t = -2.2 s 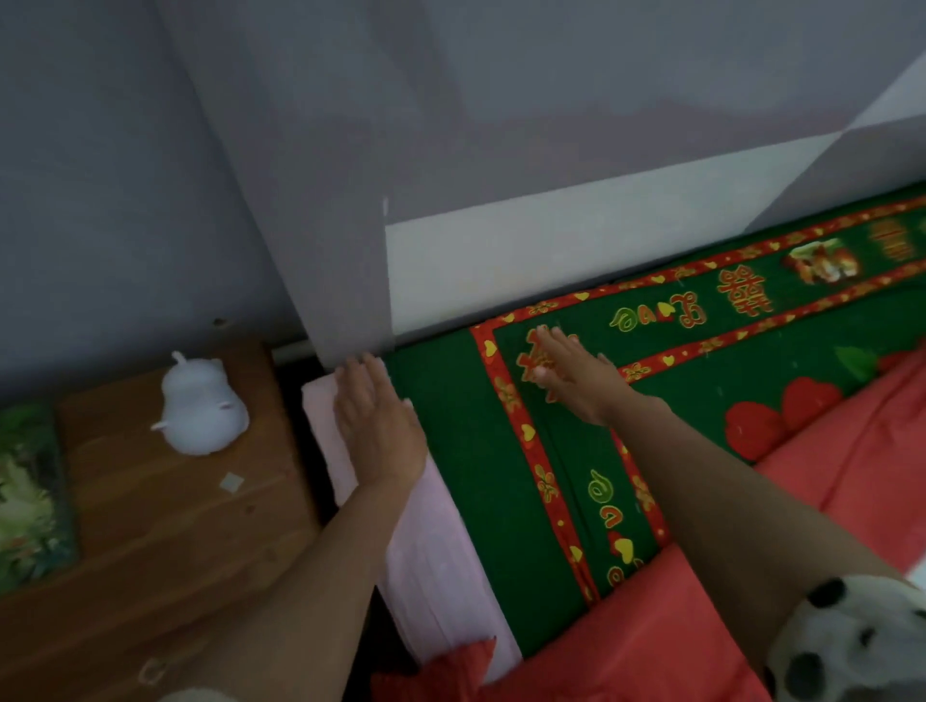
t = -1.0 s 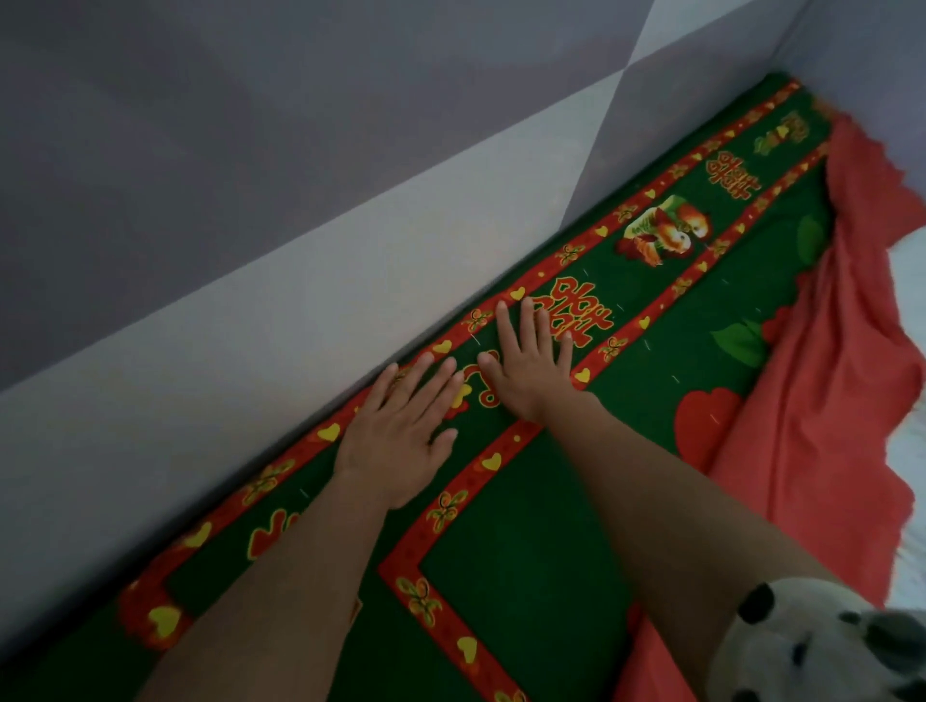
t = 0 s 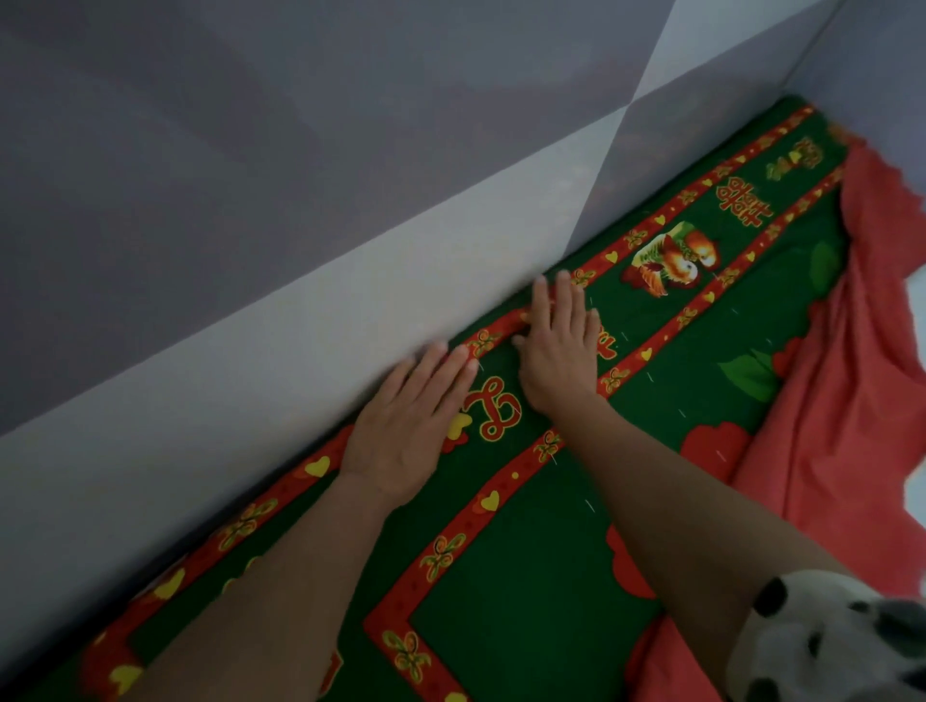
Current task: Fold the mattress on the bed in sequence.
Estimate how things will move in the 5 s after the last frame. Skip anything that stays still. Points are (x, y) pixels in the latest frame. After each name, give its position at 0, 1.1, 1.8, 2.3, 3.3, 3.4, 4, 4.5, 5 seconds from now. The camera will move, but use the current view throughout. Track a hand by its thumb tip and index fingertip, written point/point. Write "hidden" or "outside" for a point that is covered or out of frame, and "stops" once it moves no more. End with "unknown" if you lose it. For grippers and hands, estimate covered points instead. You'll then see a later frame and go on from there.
red cloth sheet: (839, 434) (839, 434) outside outside outside outside outside outside outside
left hand: (441, 422)/(468, 361) outside/(680, 656) outside outside outside outside outside outside outside
right hand: (515, 334)/(542, 282) (779, 591)/(783, 560) outside outside (468, 651)/(469, 623) (413, 625)/(416, 599) (235, 623)/(226, 571) (44, 673)/(94, 646) (56, 634)/(103, 617)

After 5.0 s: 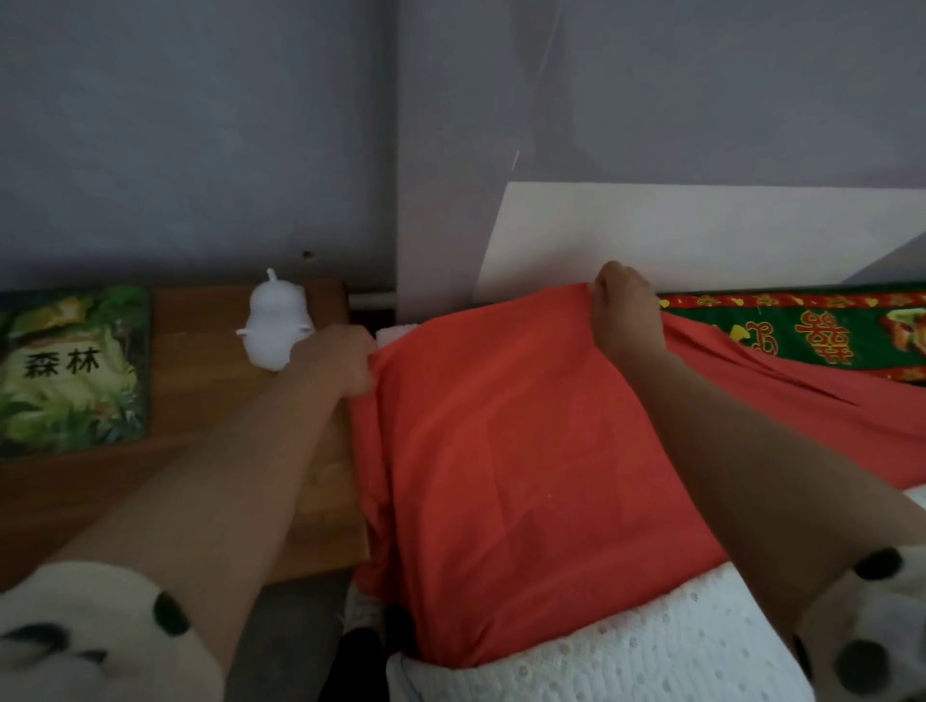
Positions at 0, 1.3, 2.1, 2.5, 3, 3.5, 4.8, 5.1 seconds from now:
red cloth sheet: (543, 463) (542, 466) (569, 454) (568, 452) (564, 480) (567, 465) (741, 441) (750, 424)
left hand: (364, 377)/(362, 372) (405, 369)/(395, 356) (416, 349)/(401, 337) (409, 339)/(394, 331) (489, 366)/(478, 326) (509, 362)/(513, 320) (707, 350)/(757, 318) (734, 324)/(725, 324)
right hand: (601, 281)/(605, 290) (546, 331)/(557, 313) (628, 342)/(612, 304) (631, 323)/(633, 304) (550, 363)/(552, 343) (532, 347)/(557, 304) (818, 386)/(813, 348) (818, 352)/(812, 351)

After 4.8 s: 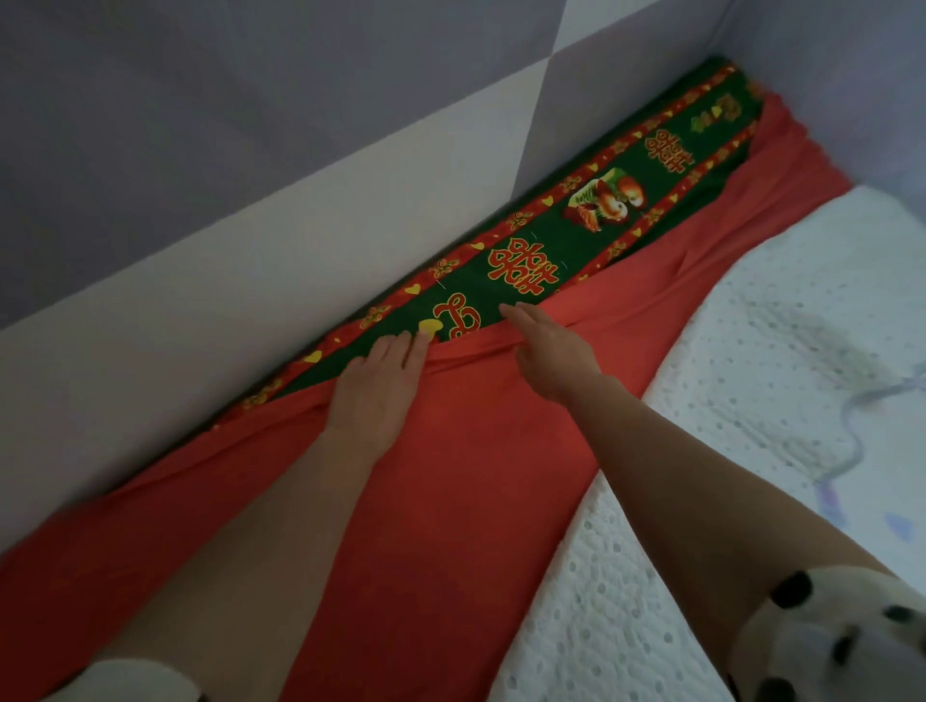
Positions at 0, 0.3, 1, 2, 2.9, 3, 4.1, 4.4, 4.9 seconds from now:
red cloth sheet: (477, 463) (477, 440) (473, 390) (494, 371) (506, 382) (504, 380) (496, 360) (496, 365) (485, 380)
left hand: (395, 380)/(421, 316) (404, 334)/(400, 336) (360, 346)/(368, 321) (409, 308)/(448, 265) (417, 313)/(446, 272) (416, 314)/(446, 271) (442, 329)/(433, 285) (442, 324)/(436, 282) (450, 329)/(444, 287)
right hand: (524, 343)/(503, 302) (508, 305)/(505, 304) (486, 202)/(494, 213) (533, 230)/(530, 222) (553, 240)/(549, 235) (555, 236)/(553, 227) (486, 233)/(515, 211) (506, 223)/(532, 205) (461, 251)/(493, 229)

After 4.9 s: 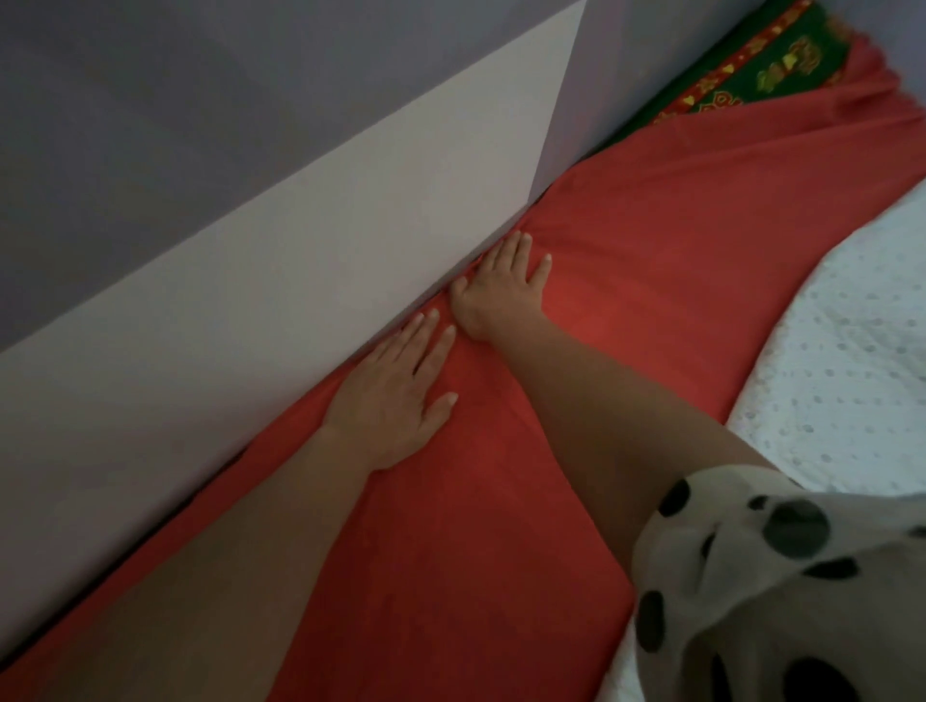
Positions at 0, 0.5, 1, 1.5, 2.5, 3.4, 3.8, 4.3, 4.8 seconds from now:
red cloth sheet: (499, 449) (628, 307) stops
left hand: (452, 392)/(443, 330) (459, 391)/(467, 326) outside/(785, 628) unknown
right hand: (464, 277)/(504, 242) (517, 289)/(529, 276) outside unknown

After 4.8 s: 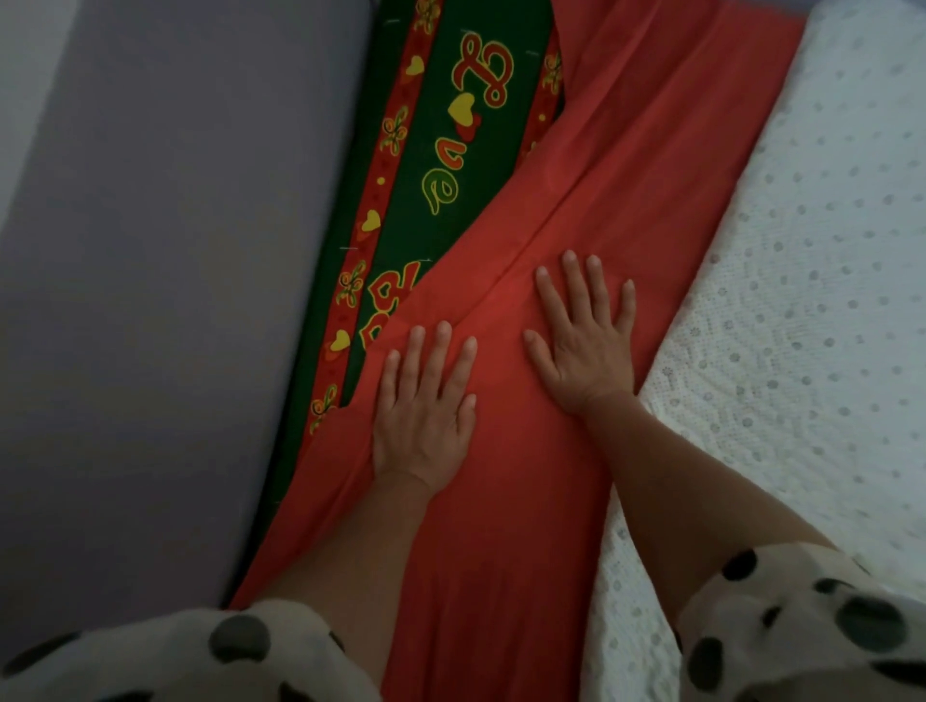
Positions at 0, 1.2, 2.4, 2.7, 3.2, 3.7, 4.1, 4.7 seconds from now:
red cloth sheet: (514, 449) (495, 436) (494, 352) (508, 355) (518, 355) (522, 354) (520, 359) (523, 365)
left hand: (467, 396)/(462, 337) (356, 356)/(354, 349) (389, 280)/(368, 222) (380, 295)/(392, 234) (389, 295)/(397, 241) (384, 293)/(395, 238) (388, 295)/(395, 242) (383, 296)/(395, 234)
right hand: (529, 328)/(547, 268) (506, 190)/(495, 179) (520, 94)/(499, 72) (549, 166)/(545, 144) (582, 124)/(562, 101) (621, 64)/(625, 47) (565, 125)/(549, 114) (516, 75)/(518, 63)

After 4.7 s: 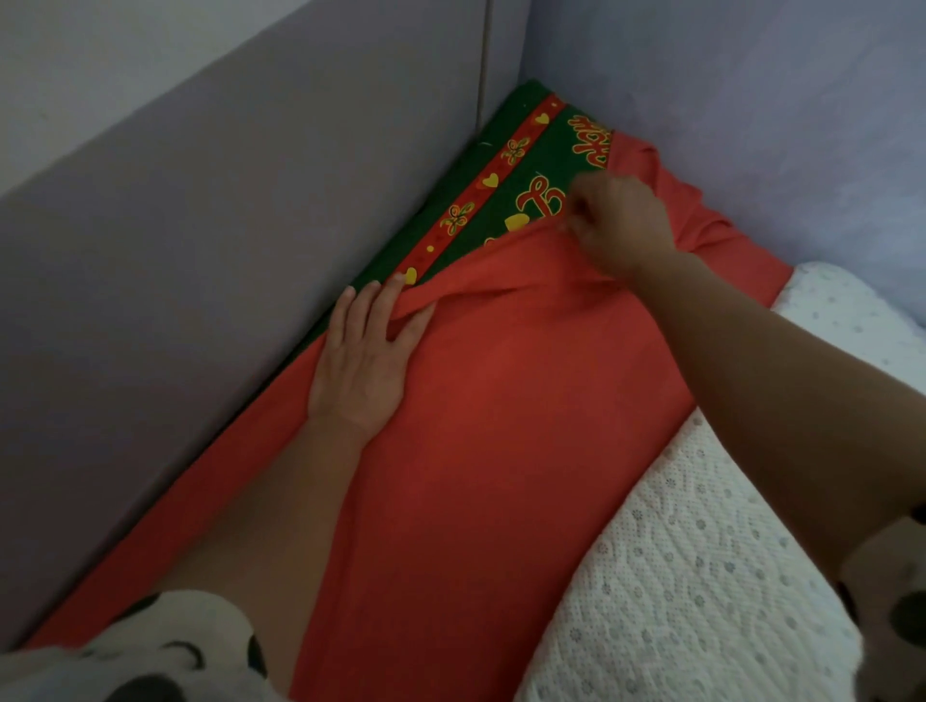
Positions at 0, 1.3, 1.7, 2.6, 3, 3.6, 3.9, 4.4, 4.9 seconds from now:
red cloth sheet: (499, 449) (476, 417) (527, 380) (543, 363) (543, 351) (539, 325) (546, 327) (553, 319) (551, 314)
left hand: (390, 339)/(426, 290) (424, 309)/(417, 257) (479, 260)/(477, 209) (476, 267)/(475, 215) stops
right hand: (572, 212)/(575, 204) (489, 253)/(508, 216) (561, 218)/(537, 212) (602, 163)/(593, 158) (605, 105)/(601, 97) (567, 99)/(570, 53) (569, 98)/(568, 95) (577, 76)/(573, 82) (553, 72)/(560, 40)

